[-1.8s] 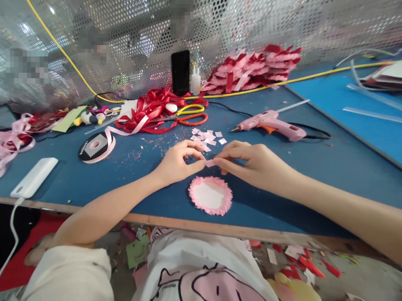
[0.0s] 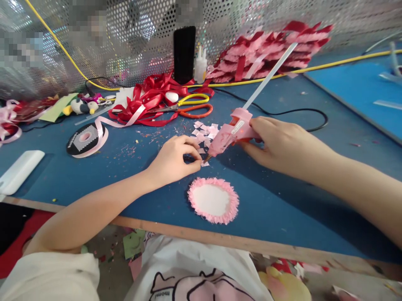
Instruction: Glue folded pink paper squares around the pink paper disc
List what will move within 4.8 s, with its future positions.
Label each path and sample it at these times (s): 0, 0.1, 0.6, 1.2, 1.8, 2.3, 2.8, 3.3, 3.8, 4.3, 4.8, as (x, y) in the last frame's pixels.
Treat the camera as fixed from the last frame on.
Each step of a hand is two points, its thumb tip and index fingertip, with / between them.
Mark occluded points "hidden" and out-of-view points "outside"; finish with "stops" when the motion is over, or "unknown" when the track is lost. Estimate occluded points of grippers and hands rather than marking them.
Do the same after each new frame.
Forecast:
pink hot glue gun: (235, 130) (235, 129) (237, 128) (265, 113) (263, 120) stops
small pink paper square: (205, 163) (205, 163) (205, 163) (203, 152) (215, 158) (216, 162) (215, 167) (224, 163) (226, 165) (224, 165) (222, 167)
left hand: (196, 161)/(200, 163) (196, 161)/(200, 162) (197, 161)/(200, 163) (198, 153)/(197, 155) (211, 161)/(205, 150) (215, 164)/(207, 152) (210, 169)/(210, 156) (223, 170)/(219, 165) (230, 180)/(230, 171) (228, 176)/(223, 169) (219, 167)/(217, 168)
right hand: (242, 144)/(257, 139) (242, 143)/(257, 139) (244, 139)/(250, 138) (262, 127)/(272, 116) (221, 158)/(220, 157) (221, 163)/(220, 164) (222, 164)/(213, 172) (230, 161)/(218, 169) (229, 161)/(225, 170) (228, 161)/(222, 171) (222, 163)/(224, 166)

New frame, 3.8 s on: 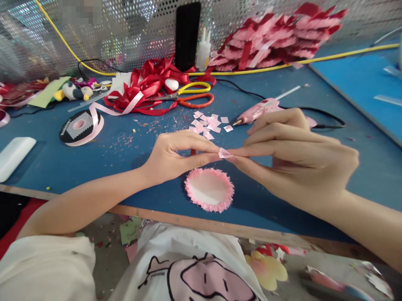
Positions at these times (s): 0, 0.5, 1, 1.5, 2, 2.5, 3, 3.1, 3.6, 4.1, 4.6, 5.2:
small pink paper square: (224, 154) (222, 154) (219, 157) (220, 158) (215, 166) (216, 166) (217, 166) (218, 165) (215, 160) (215, 159) (216, 160) (218, 154)
left hand: (228, 169)/(228, 160) (226, 165)/(221, 159) (217, 157)/(214, 158) (217, 158)/(213, 161) (210, 171)/(208, 168) (210, 172)/(209, 169) (215, 170)/(210, 168) (217, 167)/(211, 162) (216, 169)/(209, 148) (216, 169)/(203, 144) (223, 172)/(202, 147) (225, 162)/(202, 140)
right hand: (227, 151)/(223, 159) (226, 151)/(220, 160) (219, 153)/(222, 156) (219, 153)/(222, 156) (219, 161)/(214, 163) (216, 163)/(215, 164) (217, 159)/(221, 164) (219, 156)/(221, 163) (220, 156)/(218, 156) (213, 160)/(213, 153) (215, 155)/(221, 158) (222, 148)/(224, 151)

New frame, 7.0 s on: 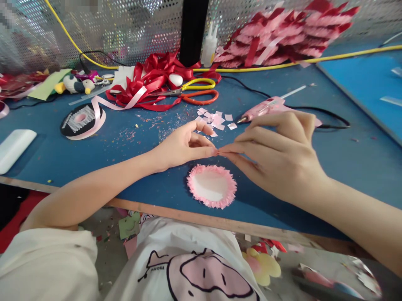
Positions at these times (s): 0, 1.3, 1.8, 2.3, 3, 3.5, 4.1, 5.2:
pink hot glue gun: (272, 105) (272, 109) (262, 100) (252, 119) (251, 122) (250, 128) (286, 105) (281, 111)
small pink paper square: (217, 152) (200, 131) (199, 128) (198, 130) (198, 129) (198, 129) (201, 127) (220, 150)
left hand: (227, 159)/(208, 137) (199, 131)/(195, 131) (197, 131)/(194, 131) (202, 134)/(200, 132) (202, 134)/(201, 133) (202, 134)/(201, 133) (201, 133)/(201, 130) (217, 143)/(220, 134)
right hand: (222, 149)/(221, 151) (262, 120)/(292, 122) (248, 122)/(266, 105) (244, 134)/(254, 116) (255, 124)/(252, 117) (251, 130)/(247, 119) (281, 113)/(304, 110) (224, 147)/(222, 145)

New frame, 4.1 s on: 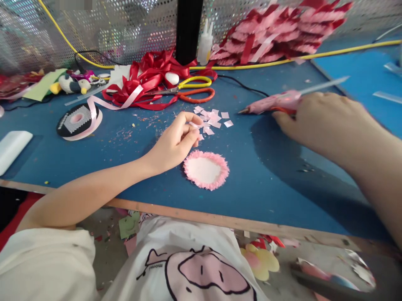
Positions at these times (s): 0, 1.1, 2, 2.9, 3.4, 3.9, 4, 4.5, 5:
small pink paper square: (197, 125) (216, 147) (209, 156) (209, 155) hidden hidden hidden hidden hidden
left hand: (197, 131)/(197, 128) (212, 141)/(216, 132) (197, 169)/(212, 145) (195, 168)/(212, 143) (194, 168)/(211, 144) (195, 168)/(212, 144) (195, 168)/(212, 144) (195, 168)/(212, 144) (198, 161)/(213, 145)
right hand: (276, 110)/(299, 106) (220, 144)/(218, 143) (217, 152)/(213, 156) (217, 155)/(220, 158) (222, 159)/(219, 165) (218, 160)/(220, 167) (218, 162)/(221, 168) (221, 154)/(214, 160) (225, 144)/(220, 147)

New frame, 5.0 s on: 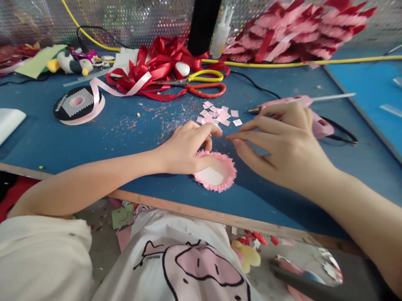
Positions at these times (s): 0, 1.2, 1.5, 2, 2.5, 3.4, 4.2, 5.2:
pink hot glue gun: (295, 103) (295, 103) (295, 103) (295, 103) (295, 103) (295, 103) (271, 97) (249, 109)
small pink paper square: hidden (215, 126) (216, 128) (218, 140) (220, 137) (214, 146) (208, 146) (209, 147)
left hand: (203, 157)/(220, 141) (192, 123)/(191, 128) (196, 116)/(195, 124) (219, 136)/(217, 144) (212, 139)/(214, 148) (203, 141)/(202, 147) (199, 142)/(199, 145) (199, 141)/(201, 146)
right hand: (233, 142)/(227, 144) (236, 144)/(209, 137) (235, 140)/(214, 135) (226, 138)/(221, 144) (226, 140)/(227, 139) (251, 134)/(246, 128) (253, 121)/(275, 107) (251, 126)/(254, 118)

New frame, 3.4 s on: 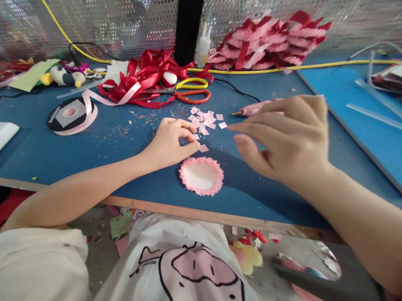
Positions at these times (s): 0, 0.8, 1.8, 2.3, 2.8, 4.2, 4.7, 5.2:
pink hot glue gun: (261, 107) (250, 102) (232, 114) (233, 114) (262, 104) (251, 113) stops
small pink paper square: (203, 149) (198, 149) (199, 150) (199, 149) (200, 142) (213, 147) (222, 148) (224, 149)
left hand: (193, 145)/(192, 150) (189, 146)/(190, 149) (189, 145)/(192, 149) (191, 145)/(191, 149) (193, 137)/(192, 143) (203, 147)/(203, 141) (219, 151)/(218, 152) (222, 155)/(222, 156)
right hand: (233, 136)/(229, 132) (237, 124)/(255, 111) (235, 129)/(238, 121) (241, 125)/(233, 108) (248, 116)/(269, 100) (215, 149)/(216, 151) (219, 152)/(216, 147) (221, 151)/(222, 155)

